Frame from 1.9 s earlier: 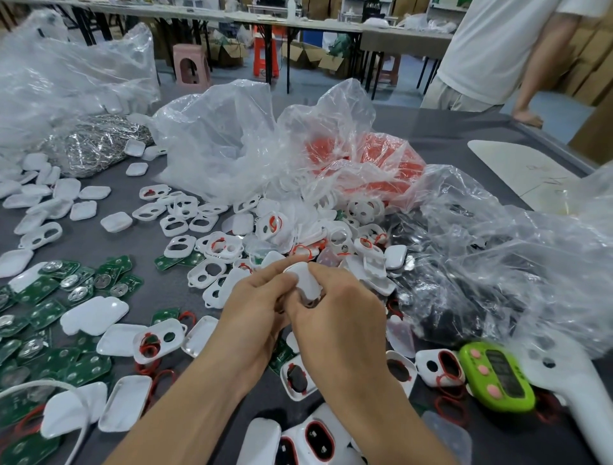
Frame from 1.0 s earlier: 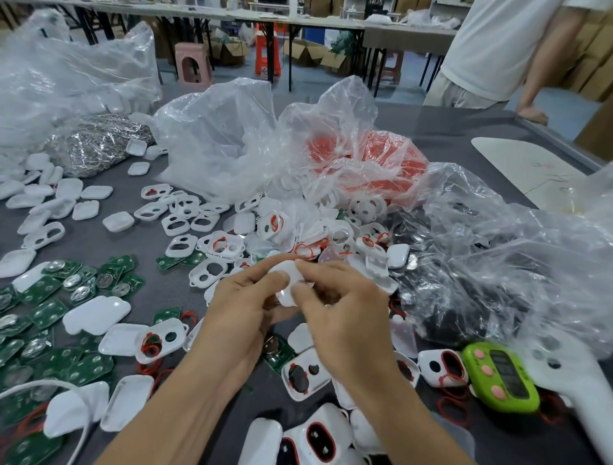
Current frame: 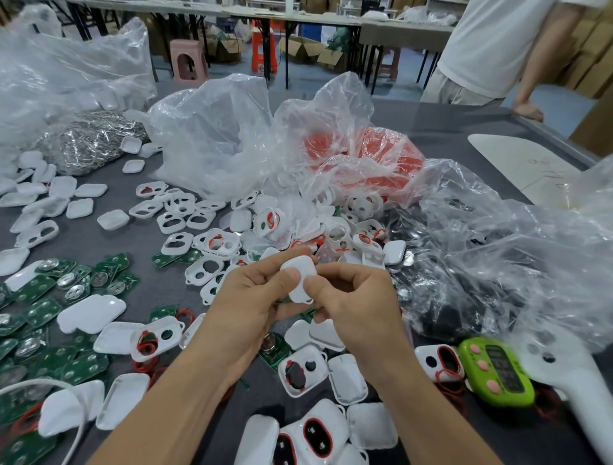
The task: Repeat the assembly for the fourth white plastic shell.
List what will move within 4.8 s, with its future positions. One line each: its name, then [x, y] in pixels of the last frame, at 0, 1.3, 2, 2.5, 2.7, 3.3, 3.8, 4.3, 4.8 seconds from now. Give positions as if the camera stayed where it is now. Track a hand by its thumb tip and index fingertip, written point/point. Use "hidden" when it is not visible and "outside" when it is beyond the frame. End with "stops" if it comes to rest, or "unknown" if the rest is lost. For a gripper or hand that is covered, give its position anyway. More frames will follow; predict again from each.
white front shell with red-rimmed black window: [300, 280] [310, 278] [306, 285] [306, 266] [308, 269] [307, 280] [298, 280] [298, 283] [302, 287]
white plastic back cover: [300, 278] [310, 276] [306, 282] [308, 271] [311, 273] [321, 278] [333, 267] [351, 279] [339, 292]
left hand: [297, 273]/[308, 254] [314, 275]/[318, 257] [306, 280]/[313, 260] [306, 285]/[313, 252] [320, 292]/[309, 246] [314, 301]/[322, 262] [299, 296]/[310, 255] [301, 291]/[309, 259] [297, 317]/[324, 264]
right hand: [304, 277]/[301, 271] [321, 270]/[317, 265] [312, 274]/[312, 271] [313, 274]/[306, 255] [314, 277]/[308, 252] [318, 280]/[322, 260] [327, 268]/[338, 252] [326, 281]/[319, 265] [309, 298]/[306, 281]

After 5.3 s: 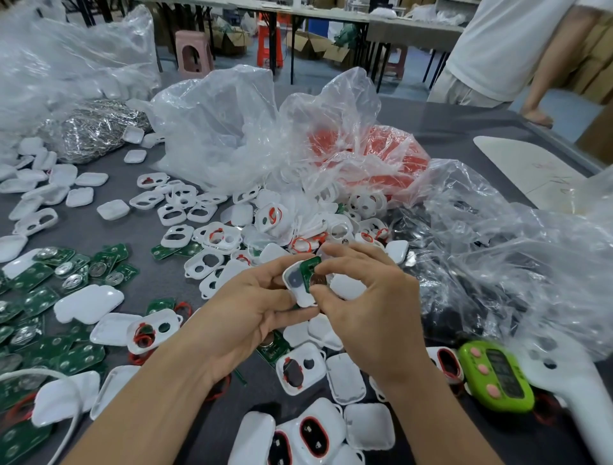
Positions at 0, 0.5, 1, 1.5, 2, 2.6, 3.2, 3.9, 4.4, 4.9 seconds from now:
green circuit board with coin battery: [310, 271] [303, 283] [315, 267] [303, 281] [302, 282] [302, 277] [300, 277] [301, 278] [303, 279] [306, 276]
left hand: [300, 303]/[320, 261] [303, 304]/[321, 260] [306, 295]/[321, 263] [309, 293]/[321, 258] [307, 293]/[322, 261] [296, 288]/[309, 259] [305, 292]/[312, 259] [302, 291]/[313, 260] [307, 292]/[315, 260] [301, 293]/[313, 260]
right hand: [315, 288]/[313, 274] [309, 298]/[306, 285] [320, 281]/[320, 265] [309, 296]/[305, 280] [308, 297]/[305, 280] [331, 271]/[328, 260] [307, 294]/[309, 270] [310, 294]/[308, 275] [311, 293]/[309, 276] [313, 288]/[313, 273]

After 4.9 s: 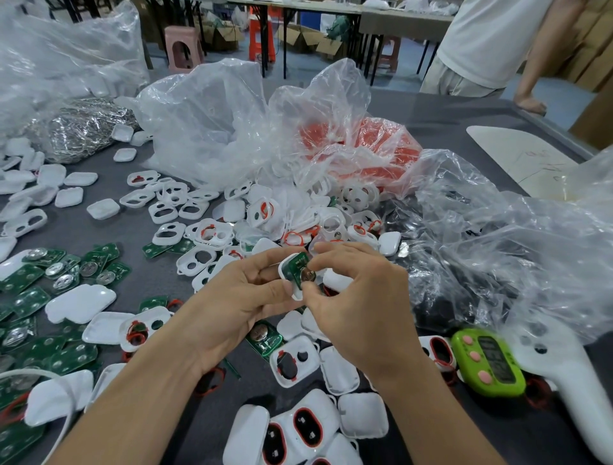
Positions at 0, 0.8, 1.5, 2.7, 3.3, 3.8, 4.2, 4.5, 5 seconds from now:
white front shell with red-rimmed black window: [291, 274] [294, 277] [290, 268] [292, 277] [291, 272] [293, 280] [294, 276] [301, 266] [294, 273]
white plastic back cover: [336, 281] [334, 282] [341, 280] [297, 274] [291, 270] [293, 278] [294, 274] [301, 263] [294, 270]
left hand: [294, 287]/[305, 254] [296, 286]/[308, 254] [285, 277]/[299, 245] [298, 291]/[297, 259] [291, 283]/[291, 257] [293, 278]/[290, 268] [290, 271]/[290, 258] [307, 265]/[287, 298] [298, 258]/[280, 296]
right hand: [305, 282]/[305, 266] [303, 289]/[300, 275] [358, 269]/[359, 266] [298, 290]/[298, 253] [304, 270]/[301, 265] [304, 271]/[298, 262] [301, 283]/[296, 267] [307, 276]/[307, 262] [295, 282]/[296, 278]

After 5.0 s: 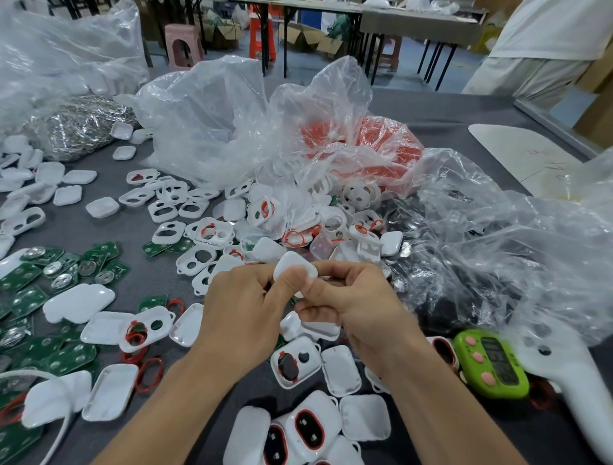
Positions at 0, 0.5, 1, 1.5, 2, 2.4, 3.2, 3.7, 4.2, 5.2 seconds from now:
white front shell with red-rimmed black window: [295, 273] [301, 274] [293, 266] [288, 277] [303, 263] [293, 269] [300, 277] [302, 273] [300, 278] [297, 278]
white plastic back cover: [295, 270] [298, 275] [300, 269] [302, 264] [304, 259] [297, 265] [304, 274] [350, 254] [350, 288] [350, 288]
left hand: [299, 259]/[280, 297] [318, 282]/[314, 245] [291, 259]/[292, 236] [289, 260]/[293, 246] [298, 263]/[305, 255] [291, 279]/[301, 248] [296, 279]/[312, 254] [294, 273]/[314, 248] [296, 275]/[316, 249] [297, 277]/[315, 249]
right hand: [296, 283]/[297, 278] [310, 285]/[289, 280] [305, 273]/[301, 270] [296, 283]/[286, 262] [305, 267]/[307, 256] [297, 284]/[299, 259] [299, 286]/[301, 262] [361, 244]/[352, 248] [306, 292]/[304, 269] [308, 281]/[306, 261]

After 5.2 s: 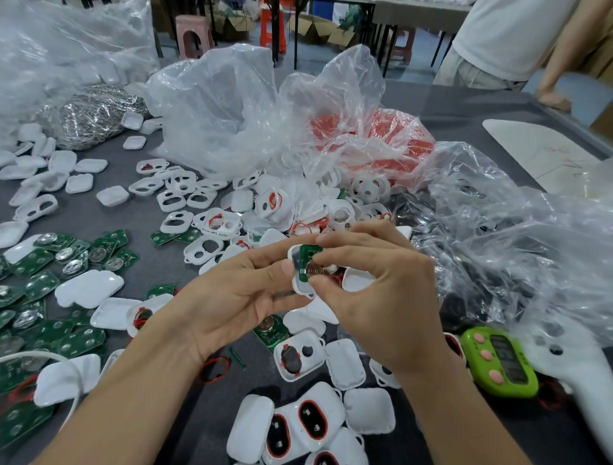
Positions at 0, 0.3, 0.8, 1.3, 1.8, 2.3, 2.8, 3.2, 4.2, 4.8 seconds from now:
white plastic back cover: [357, 280] [357, 280] [357, 280] [357, 280] [373, 269] [357, 298] [366, 295] [359, 249] [304, 263] [309, 259]
left hand: [303, 267]/[322, 241] [304, 269]/[324, 244] [304, 268]/[322, 243] [299, 265]/[317, 239] [294, 256]/[311, 234] [284, 260]/[311, 236] [299, 267]/[314, 238] [304, 274]/[316, 240] [293, 284]/[312, 241] [302, 266]/[316, 237]
right hand: [314, 273]/[313, 253] [313, 280]/[312, 260] [311, 279]/[311, 263] [354, 249]/[354, 242] [373, 271]/[365, 267] [358, 299]/[359, 289] [358, 298]/[349, 284] [354, 273]/[352, 232] [294, 283]/[306, 244] [301, 268]/[315, 238]

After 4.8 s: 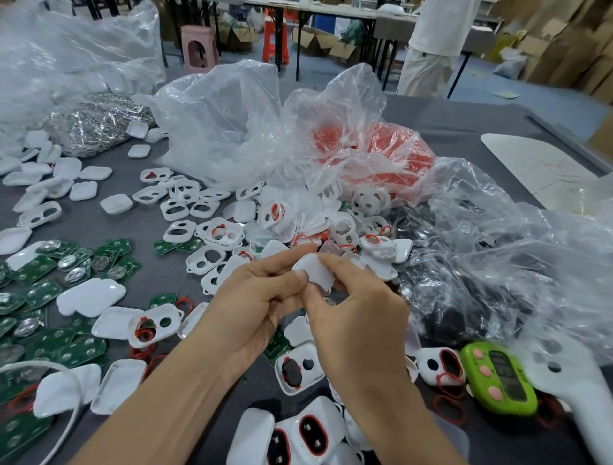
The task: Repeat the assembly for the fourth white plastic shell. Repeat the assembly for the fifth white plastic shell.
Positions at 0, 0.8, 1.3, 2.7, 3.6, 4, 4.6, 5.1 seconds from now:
white front shell with red-rimmed black window: [312, 274] [308, 283] [311, 274] [316, 288] [318, 285] [337, 292] [367, 404] [367, 404]
white shell with two cutouts: [300, 369] [300, 369] [300, 369] [300, 369] [300, 369] [300, 369] [300, 369] [288, 293]
white plastic back cover: [325, 321] [325, 321] [325, 321] [325, 321] [325, 321] [325, 321] [325, 321] [328, 285]
left hand: [305, 278]/[319, 250] [303, 278]/[302, 267] [303, 263]/[307, 260] [308, 287]/[324, 262] [301, 290]/[322, 266] [293, 266]/[299, 256] [293, 324]/[298, 270] [295, 284]/[294, 250]
right hand: [304, 280]/[318, 251] [316, 281]/[312, 266] [317, 272]/[319, 268] [324, 276]/[319, 277] [320, 296]/[313, 282] [333, 297]/[327, 291] [380, 330]/[360, 328] [341, 271]/[324, 266]

